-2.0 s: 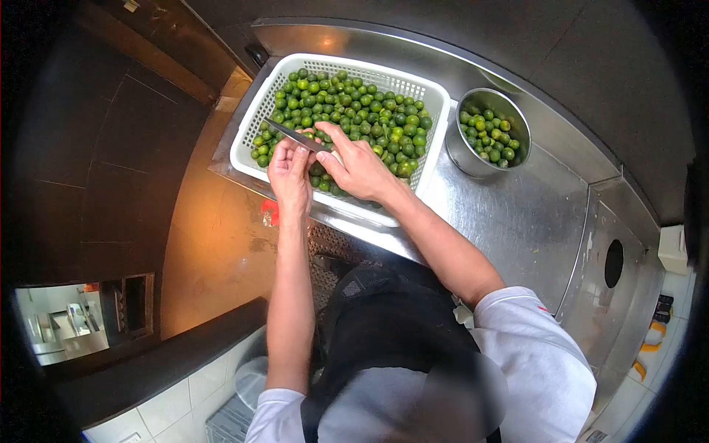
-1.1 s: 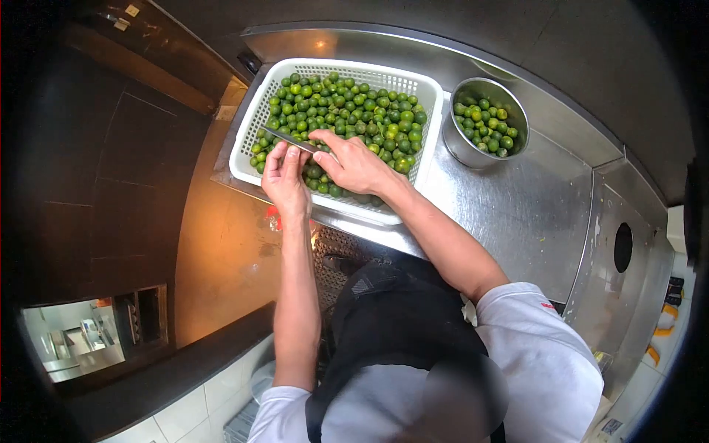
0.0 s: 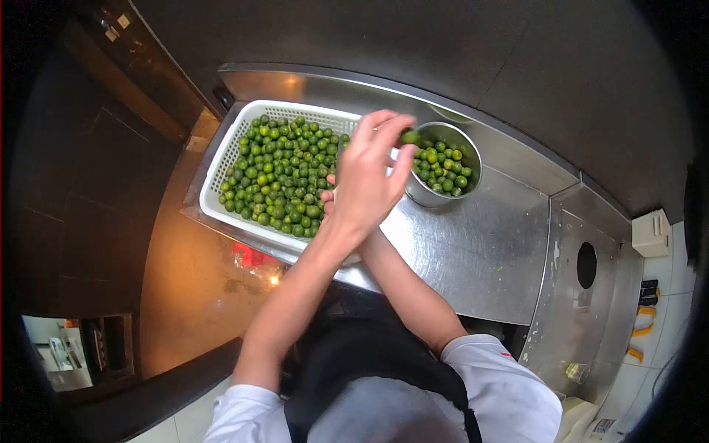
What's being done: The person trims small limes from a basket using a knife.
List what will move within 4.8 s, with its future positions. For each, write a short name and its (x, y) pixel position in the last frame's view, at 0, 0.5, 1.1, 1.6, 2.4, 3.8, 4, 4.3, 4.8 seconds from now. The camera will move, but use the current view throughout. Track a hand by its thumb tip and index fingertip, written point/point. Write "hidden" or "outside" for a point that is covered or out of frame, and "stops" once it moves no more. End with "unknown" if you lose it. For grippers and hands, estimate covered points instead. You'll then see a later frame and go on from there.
paring knife with white handle: (327, 190) (349, 188) (326, 186) (305, 188) (324, 178) (286, 193) stops
small green lime: hidden (314, 167) (318, 177) (297, 186) (306, 183) hidden hidden hidden hidden
left hand: (405, 148)/(408, 127) (310, 170)/(314, 162) (315, 182)/(326, 168) (301, 191)/(305, 172) (303, 190)/(310, 175) unknown
right hand: (350, 179)/(333, 168) (353, 175)/(343, 172) (324, 192)/(334, 175) (303, 203)/(315, 180) (320, 197)/(338, 177) unknown

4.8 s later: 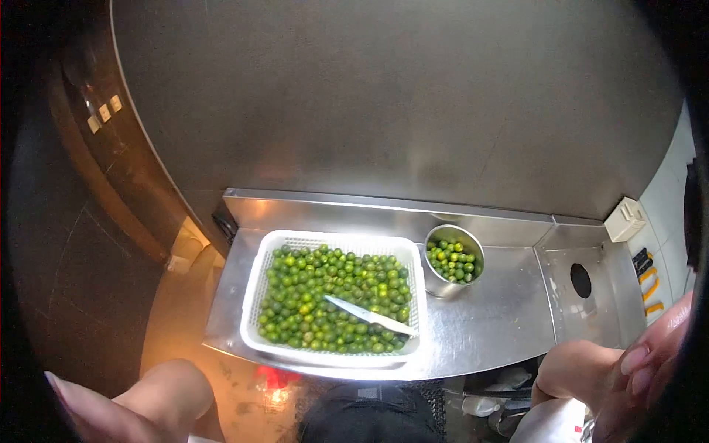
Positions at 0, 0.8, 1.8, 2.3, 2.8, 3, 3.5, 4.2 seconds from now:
paring knife with white handle: (370, 317) (370, 317) (370, 317) (370, 317) (376, 296) (360, 301) (341, 313) (342, 313)
small green lime: hidden hidden hidden (236, 280) (328, 311) (340, 304) (332, 309) (329, 309)
right hand: (644, 339)/(656, 314) (659, 310)/(665, 281) (648, 291)/(647, 272) (430, 283)/(432, 271) (381, 307)/(384, 297) (363, 309)/(368, 293) (348, 325)/(351, 299) (350, 323)/(349, 302)

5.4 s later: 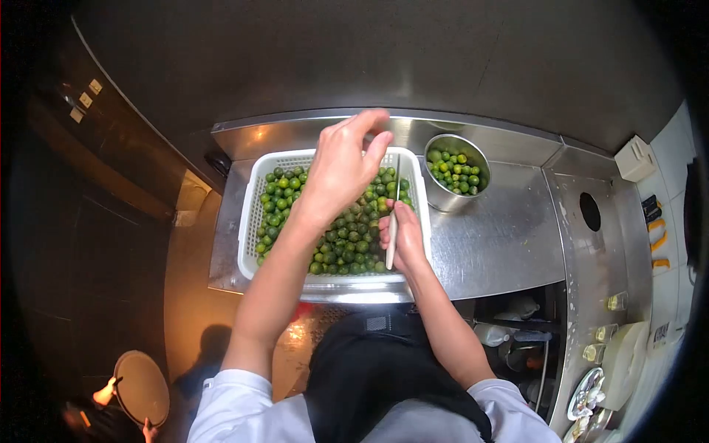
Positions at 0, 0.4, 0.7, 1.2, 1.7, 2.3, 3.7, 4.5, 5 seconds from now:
paring knife with white handle: (394, 213) (404, 206) (373, 196) (364, 197) (334, 195) (303, 193) (332, 221) stops
small green lime: hidden (375, 224) (360, 204) (354, 204) hidden hidden (323, 219) stops
left hand: (386, 145)/(381, 123) (373, 226)/(380, 213) (354, 205)/(361, 195) (349, 206)/(353, 195) (305, 231)/(303, 220) (292, 242)/(288, 227) (324, 221)/(325, 209) (321, 222)/(321, 212) (321, 221)/(321, 213)
right hand: (397, 204)/(386, 202) (411, 198)/(396, 195) (380, 209)/(379, 196) (368, 216)/(372, 200) (367, 219)/(366, 203) (333, 179)/(333, 165) (342, 237)/(346, 210) (342, 237)/(343, 213) (344, 234)/(343, 214)

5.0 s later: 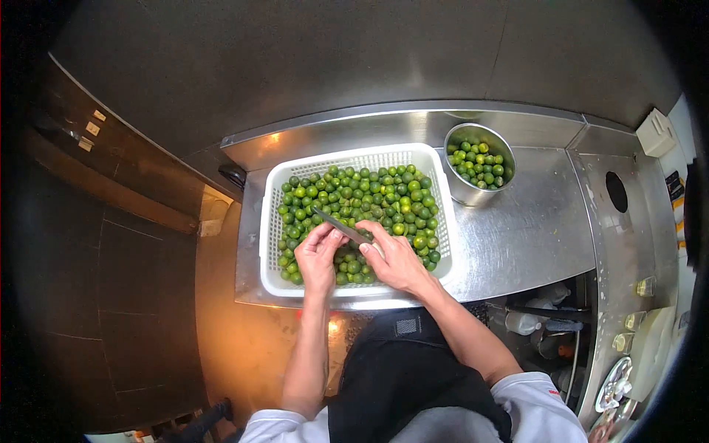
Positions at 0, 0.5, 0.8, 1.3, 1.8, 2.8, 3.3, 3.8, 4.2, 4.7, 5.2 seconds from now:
paring knife with white handle: (353, 235) (352, 234) (352, 232) (369, 228) (405, 219) (415, 215) (381, 225) (380, 224) (390, 216) (381, 224) (399, 211)
left hand: (341, 233)/(340, 223) (344, 235)/(341, 224) (345, 237)/(343, 225) (337, 230)/(336, 218) (386, 178)/(382, 160) (378, 232)/(382, 216) (375, 230)/(377, 214) (378, 229)/(381, 217) (378, 226)/(384, 213) (379, 228)/(385, 215) (375, 227)/(380, 211)
right hand: (366, 245)/(363, 224) (366, 243)/(363, 228) (365, 242)/(363, 230) (377, 223)/(365, 225) (408, 209)/(399, 209) (416, 221)/(416, 208) (392, 240)/(393, 214) (393, 238)/(389, 220) (399, 233)/(396, 213) (392, 240)/(391, 219) (404, 228)/(415, 198)

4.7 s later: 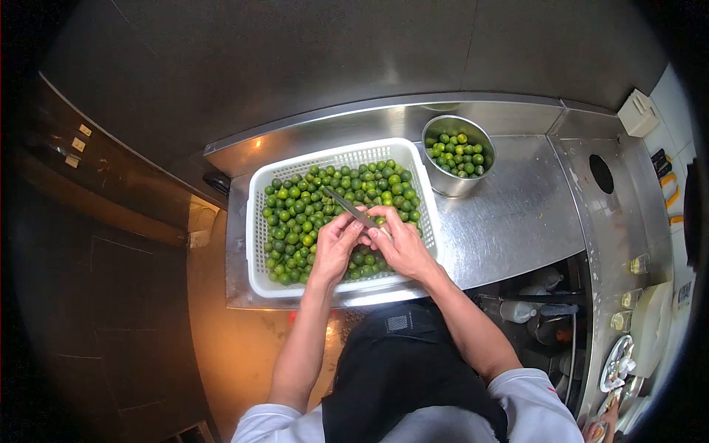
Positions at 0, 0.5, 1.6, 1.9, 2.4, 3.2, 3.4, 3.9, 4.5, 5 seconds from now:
paring knife with white handle: (362, 217) (379, 204) (360, 215) (360, 210) (406, 218) (374, 209) (372, 205) (376, 207) (376, 207) (379, 202)
small green lime: (360, 219) (360, 213) (359, 218) (357, 217) (440, 132) hidden hidden hidden hidden hidden
small green lime: hidden hidden hidden hidden hidden (362, 220) (360, 215) (352, 219) (342, 231) (299, 219)
tiny blue sticker: hidden hidden hidden hidden hidden hidden (357, 217) (351, 218) (339, 219) (393, 223)
left hand: (361, 221)/(366, 209) (356, 221)/(361, 205) (357, 223)/(355, 211) (349, 220)/(347, 209) (368, 153)/(364, 135) (362, 226)/(361, 210) (351, 222)/(355, 207) (348, 224)/(350, 208) (335, 219)/(346, 220) (293, 212)/(305, 208)
right hand: (374, 232)/(372, 212) (385, 220)/(394, 190) (372, 229)/(369, 209) (376, 222)/(364, 211) (405, 202)/(395, 201) (381, 224)/(381, 205) (381, 223)/(380, 206) (383, 221)/(381, 206) stops

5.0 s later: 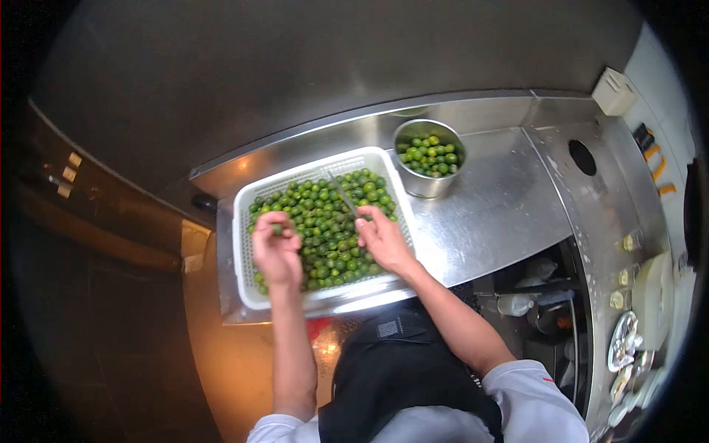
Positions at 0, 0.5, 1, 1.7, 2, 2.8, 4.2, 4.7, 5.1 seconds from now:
paring knife with white handle: (353, 209) (358, 206) (362, 200) (338, 234) (336, 226) (335, 234) (347, 223) (383, 227) (382, 232)
small green lime: (277, 230) (314, 231) (357, 231) (331, 236) (336, 234) (324, 235) (328, 226) hidden hidden
tiny blue sticker: (371, 228) (427, 226) (481, 223) (481, 223) (481, 223) (481, 223) (481, 223) (481, 223) hidden
left hand: (271, 224)/(282, 220) (458, 224)/(464, 216) (361, 234)/(364, 219) (336, 237)/(336, 225) (339, 237)/(340, 224) (327, 234)/(324, 224) (321, 233)/(319, 224) (364, 165)/(357, 143) (208, 213)/(195, 194)
right hand: (360, 223)/(361, 213) (359, 221)/(362, 214) (369, 220)/(369, 205) (349, 244)/(347, 225) (352, 238)/(348, 227) (345, 245)/(344, 218) (353, 225)/(345, 222) (379, 207)/(377, 208) (376, 212)/(374, 211)

